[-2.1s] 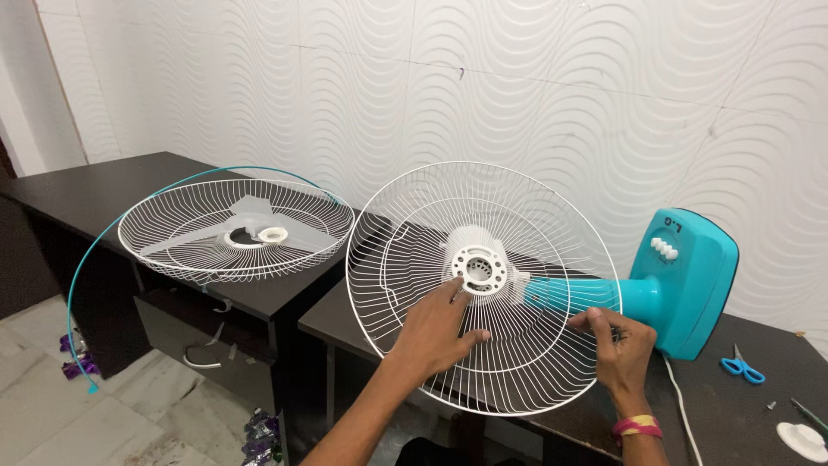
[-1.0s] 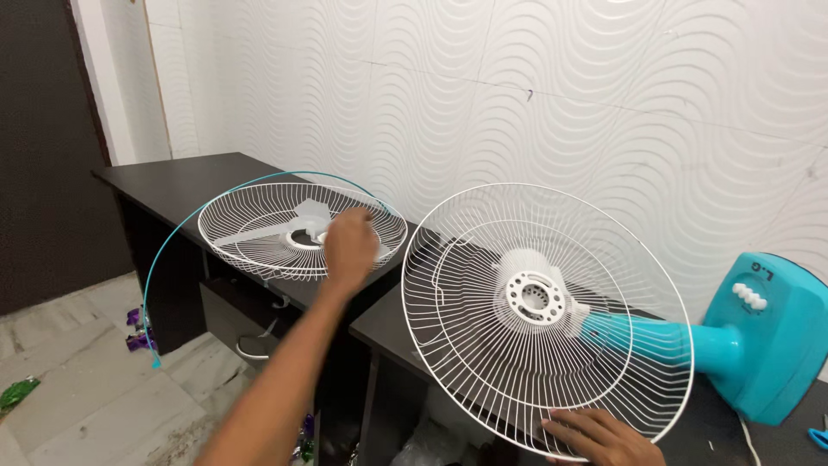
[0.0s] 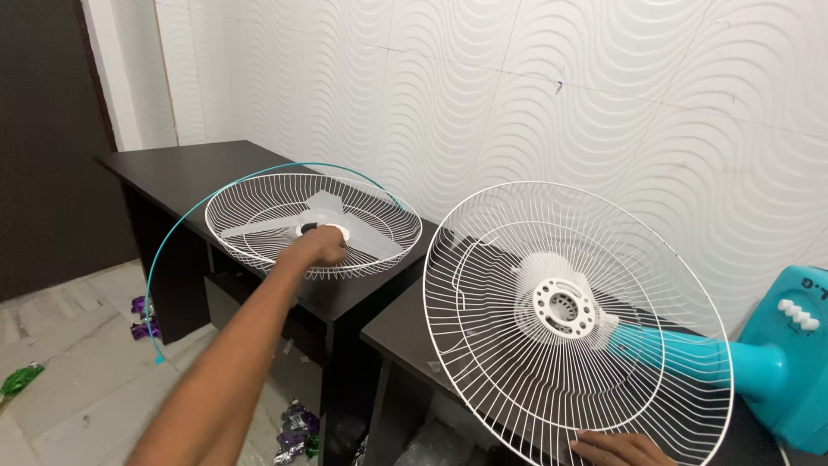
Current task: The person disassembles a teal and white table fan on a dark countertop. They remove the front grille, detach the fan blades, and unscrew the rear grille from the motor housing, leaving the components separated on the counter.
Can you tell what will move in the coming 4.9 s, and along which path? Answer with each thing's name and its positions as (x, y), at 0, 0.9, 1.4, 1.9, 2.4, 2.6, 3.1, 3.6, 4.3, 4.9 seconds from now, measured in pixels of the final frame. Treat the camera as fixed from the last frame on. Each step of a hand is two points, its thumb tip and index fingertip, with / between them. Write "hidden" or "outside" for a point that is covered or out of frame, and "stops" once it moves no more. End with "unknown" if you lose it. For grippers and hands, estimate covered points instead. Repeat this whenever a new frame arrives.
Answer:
white wire rear grille with perforated hub: (565, 309) (557, 310) (561, 447) outside outside outside (562, 435) (578, 444) (536, 365) (343, 186)
white plastic ring nut: (339, 233) (323, 263) stops
white plastic blade cap: outside outside outside outside (500, 279) (399, 243) (353, 260) stops
left hand: (334, 255)/(337, 254) (441, 244)/(421, 242) (468, 309)/(475, 271) (478, 321)/(464, 322) (477, 322)/(485, 338) (476, 328)/(484, 344) (466, 321)/(474, 328) (464, 321)/(480, 323) (382, 277)/(401, 269) (234, 202)/(230, 197)
right hand: (596, 459)/(577, 440) outside/(581, 448) outside outside (507, 290)/(500, 260) (406, 248)/(398, 227) (350, 264)/(358, 255) (383, 262)/(382, 245) outside/(492, 415) (433, 289)/(430, 227)

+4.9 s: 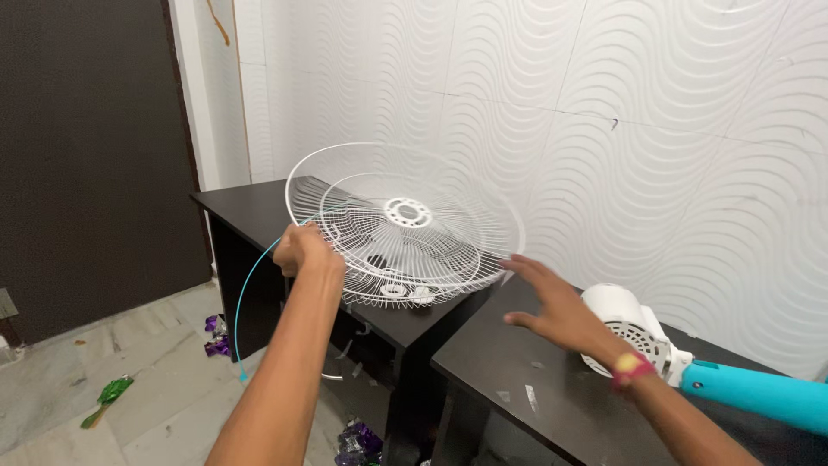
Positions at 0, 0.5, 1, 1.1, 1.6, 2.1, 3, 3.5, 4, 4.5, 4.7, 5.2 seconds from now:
white wire rear grille with perforated hub: (406, 216) (380, 224) (371, 228) (373, 232) (383, 242) stops
teal fan body with white motor: (750, 391) (750, 391) (750, 391) (750, 391) (750, 391) (750, 391) (750, 391) (755, 395) (783, 418) (796, 424) (798, 429) (819, 436)
left hand: (309, 233)/(305, 227) (312, 247)/(300, 245) (331, 245)/(311, 250) (335, 244)/(305, 260) (371, 230)/(310, 240) (466, 262)/(417, 235) (597, 355)/(563, 315) (642, 402)/(607, 315) (634, 411)/(626, 354) (678, 438)/(664, 350) (674, 449)/(662, 354) (684, 450)/(651, 358)
right hand: (504, 322)/(499, 259) (437, 304)/(443, 253) (433, 321)/(436, 266) (436, 329)/(438, 272) (455, 347)/(454, 288) (518, 370)/(518, 311) outside outside outside outside outside (664, 432)/(681, 362)

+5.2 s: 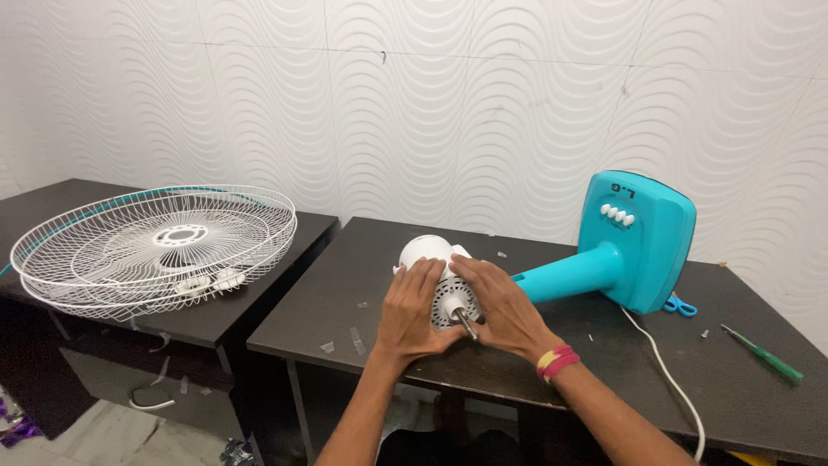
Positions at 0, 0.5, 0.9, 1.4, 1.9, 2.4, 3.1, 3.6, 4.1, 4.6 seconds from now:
left hand: (473, 325)/(440, 263) (471, 320)/(434, 263) (468, 332)/(420, 250) (467, 322)/(418, 240) (467, 323)/(425, 249) (454, 310)/(430, 252) (448, 309)/(427, 247) (446, 310)/(426, 251) (439, 312)/(425, 251) (438, 312)/(428, 254)
right hand: (458, 318)/(452, 258) (443, 318)/(454, 259) (442, 281)/(453, 224) (446, 279)/(454, 225) (452, 279)/(451, 234) (445, 311)/(457, 253) (477, 324)/(505, 249) (495, 305)/(516, 270) (484, 313)/(498, 274) (483, 316)/(496, 276)

